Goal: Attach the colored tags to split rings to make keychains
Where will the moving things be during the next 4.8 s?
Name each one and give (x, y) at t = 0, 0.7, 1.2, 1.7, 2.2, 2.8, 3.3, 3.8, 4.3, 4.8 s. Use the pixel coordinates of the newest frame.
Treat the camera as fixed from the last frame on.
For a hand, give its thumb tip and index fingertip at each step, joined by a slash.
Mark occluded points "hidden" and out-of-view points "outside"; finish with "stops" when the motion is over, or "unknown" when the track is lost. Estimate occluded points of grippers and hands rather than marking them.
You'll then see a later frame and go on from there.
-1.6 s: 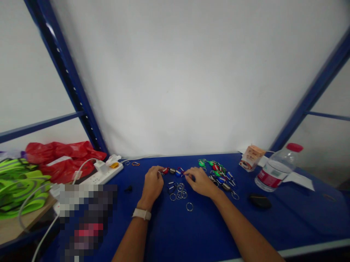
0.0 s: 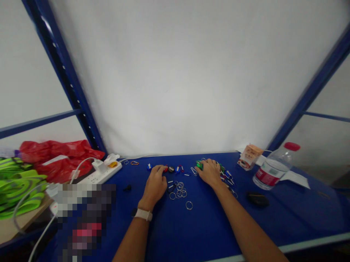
green round tag: (200, 166) (206, 150) (180, 167) (179, 168) (178, 170) (175, 171) (175, 170) (167, 164) (165, 164) (170, 166)
green carabiner clip: hidden (207, 142) (199, 149) (190, 157) (181, 166) (179, 171) (180, 171) (182, 171) (196, 173) hidden
left hand: (161, 176)/(168, 168) (164, 174)/(171, 167) (175, 175)/(176, 171) (177, 179)/(178, 164) (179, 177)/(180, 166) (178, 175)/(175, 169) (178, 174)/(177, 166) (170, 167)/(168, 160) (168, 166)/(166, 160) (174, 169)/(172, 162)
right hand: (197, 167)/(201, 164) (204, 153)/(202, 149) (183, 171)/(186, 156) (180, 172)/(183, 158) (179, 174)/(178, 164) (180, 174)/(176, 169) (182, 172)/(180, 174) (184, 170)/(183, 174) (197, 168)/(197, 173) (181, 175)/(178, 172)

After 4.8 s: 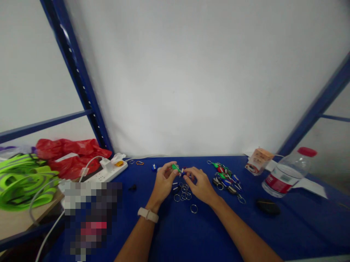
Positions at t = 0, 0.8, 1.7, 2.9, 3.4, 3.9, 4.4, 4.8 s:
green round tag: (175, 167) (178, 168) (176, 168) (175, 167) (175, 168) (179, 173) (180, 177) (181, 177)
left hand: (179, 170)/(177, 163) (183, 173)/(179, 164) (181, 171)/(177, 164) (180, 170)/(176, 165) (179, 170)/(176, 165) (183, 173)/(182, 171) stops
right hand: (186, 176)/(183, 173) (184, 176)/(183, 179) (182, 178)/(184, 178) (180, 182)/(180, 184) (183, 176)/(182, 180) (185, 173)/(184, 175) (184, 174)/(183, 175) (180, 180)/(178, 177)

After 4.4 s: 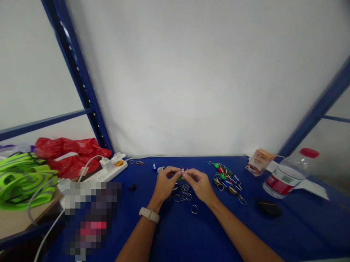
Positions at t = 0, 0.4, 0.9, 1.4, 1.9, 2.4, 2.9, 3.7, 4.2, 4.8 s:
green round tag: (180, 177) (181, 177) (192, 176) (196, 174) (197, 175) (197, 175) (196, 176) (199, 174) (194, 177) (189, 178)
left hand: (181, 172)/(182, 171) (181, 171)/(182, 171) (180, 172)/(183, 174) (172, 170)/(175, 169) (160, 171)/(161, 170) (163, 174)/(164, 173) (167, 178)/(169, 179) (178, 186)/(177, 184) (171, 181)/(173, 180) (171, 182)/(173, 182)
right hand: (184, 174)/(183, 175) (180, 180)/(178, 177) (186, 172)/(185, 181) (195, 165)/(192, 172) (191, 170)/(190, 176) (189, 171)/(189, 176) (189, 171)/(188, 175) (192, 168)/(190, 173) (188, 175)/(188, 174) (186, 181)/(186, 176)

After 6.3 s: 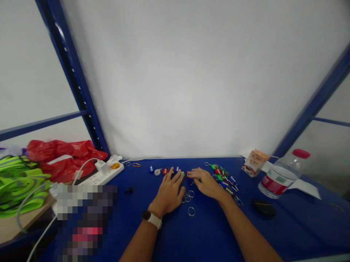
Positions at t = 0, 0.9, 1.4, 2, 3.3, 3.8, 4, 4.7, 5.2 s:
green carabiner clip: hidden (199, 181) (188, 178) (181, 178) (180, 178) (181, 178) (180, 177) (179, 180) hidden
left hand: (183, 188)/(185, 174) (169, 180)/(177, 176) (179, 177)/(182, 175) (179, 174)/(178, 176) (180, 178)/(182, 173) (179, 179)/(183, 173) (179, 178)/(182, 172) (181, 184)/(185, 177) (181, 183)/(183, 182)
right hand: (196, 177)/(188, 176) (201, 180)/(201, 179) (190, 177)/(187, 174) (187, 176)/(184, 176) (183, 176)/(181, 177) (183, 178)/(181, 177) (183, 178)/(182, 180) (184, 176)/(185, 182) (184, 175)/(186, 182)

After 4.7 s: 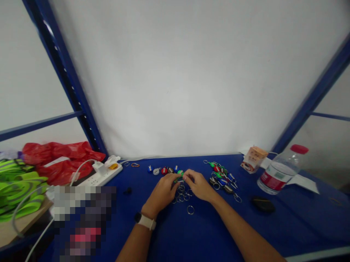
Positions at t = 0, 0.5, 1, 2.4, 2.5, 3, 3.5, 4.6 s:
green carabiner clip: (178, 179) hidden hidden hidden hidden hidden (167, 177) (167, 177)
silver carabiner clip: hidden hidden hidden (188, 173) (185, 177) (182, 182) (182, 182) (183, 177)
left hand: (180, 183)/(183, 176) (180, 182)/(182, 181) (180, 182)/(182, 181) (175, 178)/(178, 171) (179, 181)/(181, 169) (183, 185)/(184, 180) (182, 184)/(182, 182) (180, 181)/(181, 182)
right hand: (183, 175)/(184, 181) (183, 174)/(185, 181) (183, 175)/(185, 182) (191, 172)/(191, 174) (188, 174)/(188, 176) (185, 175)/(184, 180) (185, 176)/(186, 182) (183, 178)/(183, 182)

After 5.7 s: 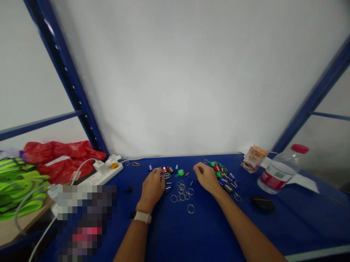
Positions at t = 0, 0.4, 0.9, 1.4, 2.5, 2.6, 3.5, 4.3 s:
green carabiner clip: (168, 177) (169, 177) (176, 184) (176, 184) hidden hidden hidden hidden
red round tag: (217, 168) (217, 167) (217, 167) (217, 167) (181, 175) (179, 174) (179, 176) (175, 170)
left hand: (163, 175)/(164, 174) (166, 176)/(165, 178) (169, 174)/(168, 180) (170, 173)/(170, 179) (181, 177)/(181, 175) (180, 176)/(178, 174) (184, 184)/(183, 172) (179, 175)/(177, 167)
right hand: (195, 166)/(195, 171) (211, 158)/(209, 162) (218, 165)/(219, 164) (215, 167)/(220, 167) (184, 175)/(182, 168) (182, 178)/(181, 170) (183, 177)/(179, 175) (182, 177)/(176, 173)

